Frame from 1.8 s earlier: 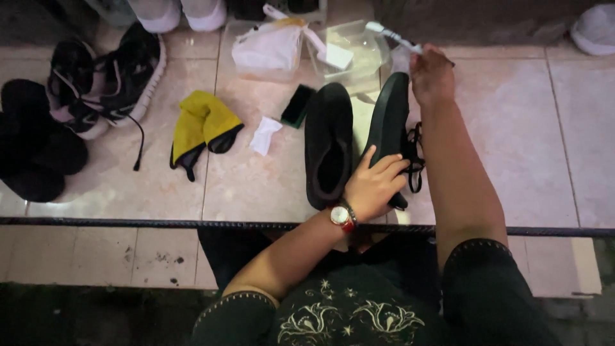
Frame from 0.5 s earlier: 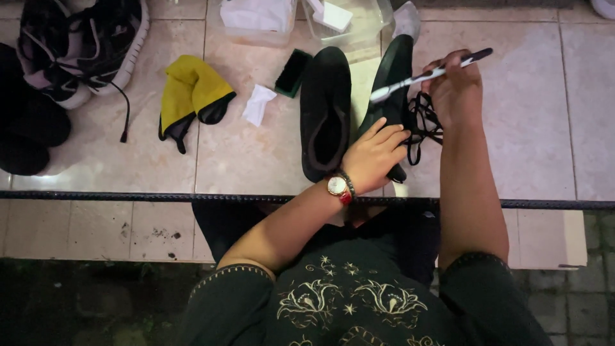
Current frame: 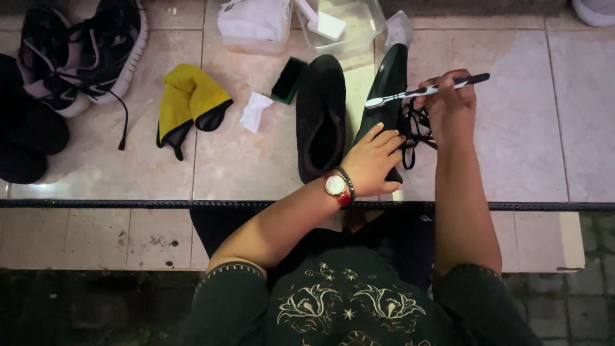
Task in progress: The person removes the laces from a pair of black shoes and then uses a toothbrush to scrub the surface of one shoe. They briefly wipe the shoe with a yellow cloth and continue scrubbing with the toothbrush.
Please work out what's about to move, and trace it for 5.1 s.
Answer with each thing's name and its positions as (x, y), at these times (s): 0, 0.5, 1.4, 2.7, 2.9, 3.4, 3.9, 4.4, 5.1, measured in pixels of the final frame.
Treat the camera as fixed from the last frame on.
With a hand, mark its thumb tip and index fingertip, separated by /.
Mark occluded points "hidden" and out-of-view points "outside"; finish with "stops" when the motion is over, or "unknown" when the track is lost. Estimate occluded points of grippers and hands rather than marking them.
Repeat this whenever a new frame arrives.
black and white toothbrush: (428, 90) (436, 55) (443, 58) (424, 96) (426, 88) (421, 100) (421, 100) (409, 102) (416, 110)
yellow cloth with black trim: (190, 104) (190, 104) (190, 104) (190, 104) (190, 104) (190, 104) (190, 104) (190, 104) (177, 85)
black lace-up shoe: (385, 111) (385, 112) (386, 110) (384, 110) (384, 111) (383, 110) (383, 111) (385, 113) (385, 123)
left hand: (398, 186)/(397, 158) (378, 188)/(390, 161) (382, 183)/(391, 161) (386, 182)/(396, 169) (388, 182)/(398, 169) (394, 180)/(398, 168) (392, 181)/(395, 168) (381, 167)/(384, 158) (151, 85)/(160, 83)
right hand: (447, 74)/(446, 80) (447, 49)/(448, 55) (454, 56)/(456, 56) (433, 83)/(440, 85) (436, 81)/(443, 84) (429, 89)/(437, 92) (429, 91)/(436, 93) (435, 96)/(429, 102) (439, 106)/(430, 112)

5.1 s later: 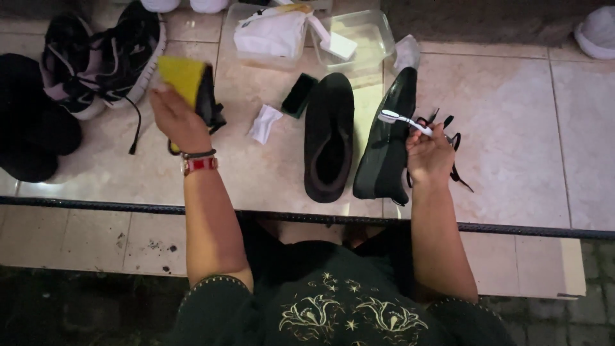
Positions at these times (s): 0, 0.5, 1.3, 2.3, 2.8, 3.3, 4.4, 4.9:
black and white toothbrush: (419, 127) (422, 135) (409, 138) (409, 128) (406, 128) (408, 137) (417, 134) (420, 134)
yellow cloth with black trim: (190, 91) (343, 66) (382, 95) (386, 82) (384, 82) (380, 95) (375, 133) (375, 163)
left hand: (166, 90)/(174, 88) (321, 33)/(317, 40) (413, 84)/(422, 68) (406, 59)/(408, 46) (402, 60)/(398, 67) (398, 97)/(396, 97) (400, 161)/(393, 151) (369, 193)/(372, 189)
right hand: (441, 124)/(433, 129) (442, 116)/(430, 125) (429, 115)/(418, 126) (399, 110)/(401, 96) (395, 108)/(403, 103) (406, 115)/(405, 102) (404, 105)/(412, 107) (406, 106)/(417, 108)

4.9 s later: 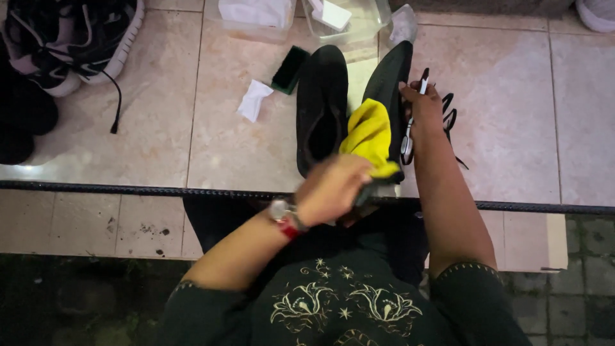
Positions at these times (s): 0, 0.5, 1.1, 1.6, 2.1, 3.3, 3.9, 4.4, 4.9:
black and white toothbrush: (415, 114) (416, 115) (452, 75) (441, 93) (430, 105) (434, 92) (427, 110) (455, 62) (446, 66)
yellow cloth with black trim: (369, 144) (244, 118) (224, 118) stops
left hand: (363, 176)/(366, 171) (188, 98)/(192, 92) (382, 179)/(366, 130) (373, 175)/(361, 121) (369, 181)/(361, 124) (369, 182)/(361, 116) (367, 183)/(362, 107) stops
right hand: (401, 85)/(413, 87) (413, 81)/(413, 89) (488, 59)/(468, 66) (453, 81)/(456, 82) (442, 92)/(446, 93) (449, 85)/(454, 88) (442, 99)/(447, 101) (473, 59)/(467, 62) (468, 68)/(462, 70)

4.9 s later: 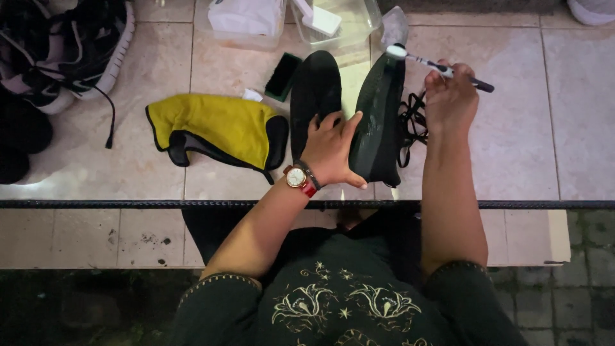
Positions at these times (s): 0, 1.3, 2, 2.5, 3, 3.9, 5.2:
black and white toothbrush: (440, 68) (427, 120) (417, 135) (426, 124) (421, 128) (418, 146) (411, 147)
left hand: (366, 187)/(360, 115) (366, 187)/(360, 115) (366, 187)/(360, 116) (366, 187)/(361, 116) (367, 188)/(361, 116) (355, 188)/(345, 135) (389, 115)/(387, 77)
right hand: (462, 69)/(457, 71) (444, 112)/(446, 116) (436, 121)/(439, 125) (446, 117)/(445, 121) (441, 117)/(442, 121) (436, 135)/(435, 137) (427, 131)/(429, 132)

